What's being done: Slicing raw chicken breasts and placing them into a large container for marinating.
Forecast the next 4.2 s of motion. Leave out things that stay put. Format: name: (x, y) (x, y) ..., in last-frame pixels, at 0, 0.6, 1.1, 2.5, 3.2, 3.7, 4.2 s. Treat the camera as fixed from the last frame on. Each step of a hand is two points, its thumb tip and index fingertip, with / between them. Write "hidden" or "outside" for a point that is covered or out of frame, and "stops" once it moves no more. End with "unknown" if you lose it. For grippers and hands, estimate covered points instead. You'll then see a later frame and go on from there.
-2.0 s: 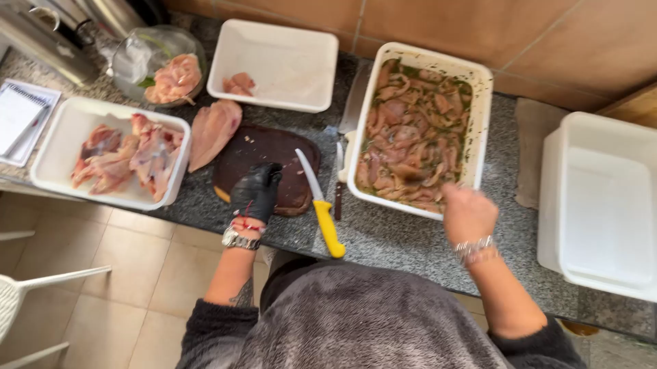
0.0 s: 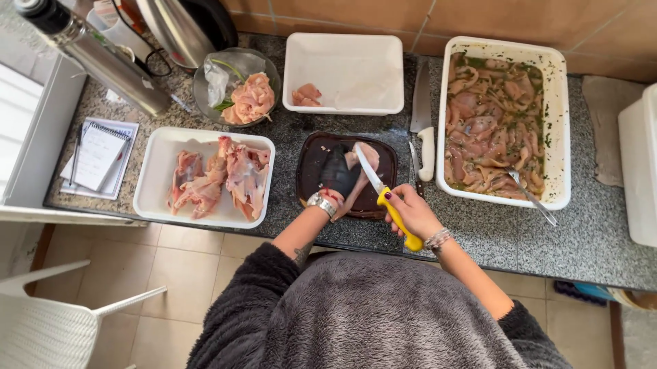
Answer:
yellow-handled knife: (385, 195) (400, 204) (407, 203) (355, 211) (367, 241) (434, 233) (437, 212)
large raw chicken breast: (359, 170) (355, 190) (352, 179) (354, 177) (352, 177) (358, 189) (380, 168)
small raw chicken fillet: hidden hidden hidden hidden (322, 177) (320, 156) hidden
left hand: (359, 161)/(360, 158) (368, 172)/(377, 166) (343, 160)/(334, 161) (343, 190)/(342, 170) (338, 158)/(338, 149) (343, 143)/(340, 153) (388, 148)/(382, 127)
right hand: (390, 193)/(392, 197) (405, 206)/(409, 211) (410, 217)/(413, 210) (360, 218)/(365, 216) (373, 249)/(373, 252) (439, 241)/(433, 246) (444, 219)/(438, 222)

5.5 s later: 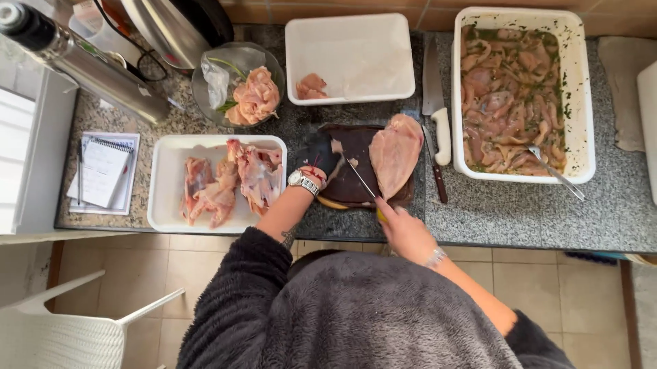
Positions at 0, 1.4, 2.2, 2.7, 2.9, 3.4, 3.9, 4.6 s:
yellow-handled knife: (377, 201) (405, 189) (390, 204) (358, 198) (357, 197) (353, 183) (349, 190) (348, 202)
small raw chicken fillet: (337, 147) (333, 151) (340, 173) (340, 164) (341, 163) (342, 165) (342, 163) (342, 171)
left hand: (345, 158)/(337, 155) (334, 156)/(333, 147) (334, 151)/(320, 134) (354, 175)/(335, 146) (357, 175)/(338, 146) (354, 175)/(340, 144) (354, 173)/(339, 144) (348, 154)/(341, 133)
right hand: (384, 224)/(377, 199) (409, 208)/(406, 180) (399, 221)/(401, 198) (363, 213)/(364, 196) (362, 211)/(363, 194) (356, 195)/(356, 181) (353, 204)/(353, 190) (352, 214)/(353, 201)

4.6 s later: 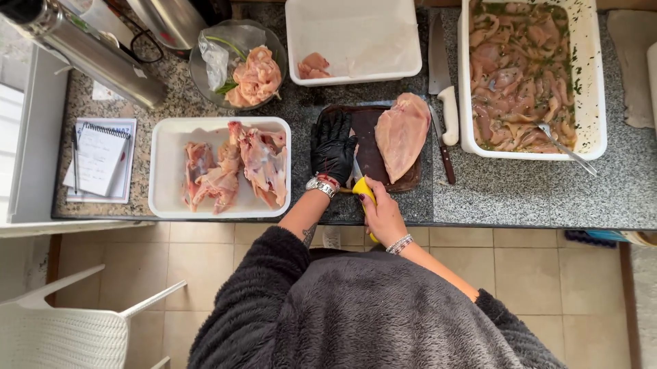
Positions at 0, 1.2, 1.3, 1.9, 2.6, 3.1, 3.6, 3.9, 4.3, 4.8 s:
yellow-handled knife: (360, 183) (366, 226) (372, 229) (398, 209) (388, 228) (412, 210) (449, 188) (445, 182) (441, 187) (441, 187)
small raw chicken fillet: (352, 154) (351, 160) (351, 158) (346, 154) (347, 161) (355, 161) (346, 162) (346, 162) (338, 170) (396, 127)
left hand: (359, 135)/(350, 114) (359, 131)/(348, 116) (354, 127)/(344, 115) (339, 129)/(327, 129) (346, 135)/(344, 134) (366, 172)/(345, 131) (364, 220)/(363, 188) (362, 169)/(358, 157) (346, 153)/(333, 136) (383, 121)/(378, 114)
right hand: (365, 196)/(365, 183) (372, 245)/(372, 224) (377, 248)/(376, 226) (409, 231)/(406, 210) (401, 246)/(395, 225) (428, 230)/(424, 209) (463, 208)/(468, 200) (455, 202)/(467, 186) (538, 185)/(562, 169) (603, 149)/(593, 148)

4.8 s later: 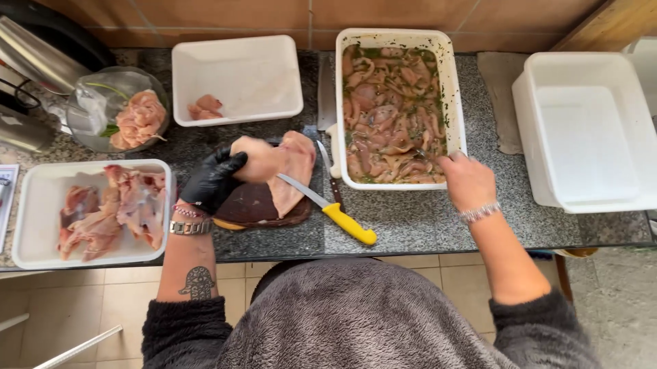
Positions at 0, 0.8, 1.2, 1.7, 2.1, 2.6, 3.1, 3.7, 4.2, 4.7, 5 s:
small raw chicken fillet: (259, 160) (373, 147) (380, 136) (380, 128) (383, 109) (376, 78) (382, 30) (398, 27) (398, 27) (398, 27) hidden
metal fork: (431, 159) (407, 96) (457, 85) (444, 68) (433, 55) (420, 96) (407, 67) (428, 79) (447, 91) (442, 100) (438, 106)
left hand: (245, 155)/(243, 149) (364, 152)/(353, 133) (375, 143)/(365, 129) (375, 136)/(368, 127) (373, 122)/(366, 112) (364, 86)/(354, 83) (376, 37)/(368, 33) (367, 32)/(366, 22) (365, 44)/(361, 43) (359, 60)/(360, 53) (357, 69)/(358, 59)
right hand: (452, 166)/(444, 165) (419, 102)/(417, 102) (475, 90)/(470, 87) (436, 89)/(434, 91) (445, 59)/(438, 55) (440, 95)/(435, 97) (429, 73)/(425, 77) (449, 52)/(445, 50) (463, 91)/(456, 97) (446, 72)/(444, 68) (453, 104)/(447, 105)

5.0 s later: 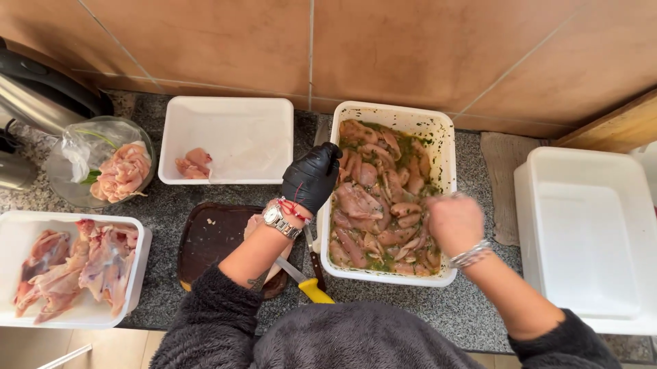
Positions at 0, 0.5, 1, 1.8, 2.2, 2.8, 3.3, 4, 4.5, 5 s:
yellow-handled knife: (306, 284) (306, 284) (306, 284) (299, 288) (294, 311) (281, 289) (278, 274) (269, 273) (272, 279) (263, 255)
large raw chicken breast: (258, 234) (258, 234) (258, 234) (259, 243) (213, 247) (230, 239) (238, 244) (235, 252) (233, 249) (243, 240)
metal fork: (421, 203) (430, 220) (440, 241) (418, 241) stops
left hand: (334, 163)/(336, 153) (322, 178)/(321, 166) (263, 214)/(254, 204) (270, 226)/(267, 195) (235, 239)/(251, 212) (242, 268)/(219, 217) (246, 262)/(221, 216) (242, 278)/(243, 233) (238, 268)/(236, 223) (251, 266)/(257, 229)
right hand: (437, 203)/(431, 203) (427, 169)/(424, 170) (460, 270)/(450, 251) (308, 311)/(319, 295) (300, 328)/(310, 315) (273, 316)/(291, 301) (265, 297)/(288, 293) (271, 296)/(280, 273) (279, 300)/(283, 282) (272, 273)/(273, 258)

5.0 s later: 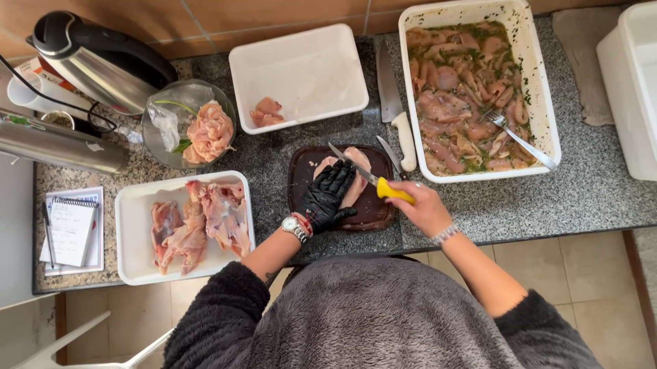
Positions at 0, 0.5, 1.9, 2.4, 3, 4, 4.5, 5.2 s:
yellow-handled knife: (380, 184) (385, 194) (368, 210) (360, 216) (350, 223) (351, 256) (371, 277) (418, 221)
left hand: (355, 206)/(352, 171) (354, 208)/(353, 170) (355, 203)/(356, 173) (357, 202)/(356, 173) (360, 202)/(360, 171) (361, 201)/(360, 168) (348, 186)/(356, 167) (345, 217)/(327, 210)
right hand: (392, 200)/(390, 185) (398, 205)/(394, 190) (380, 222)/(377, 206) (368, 229)/(368, 213) (360, 238)/(360, 224) (360, 264)/(361, 250) (388, 289)/(385, 272) (428, 238)/(430, 217)

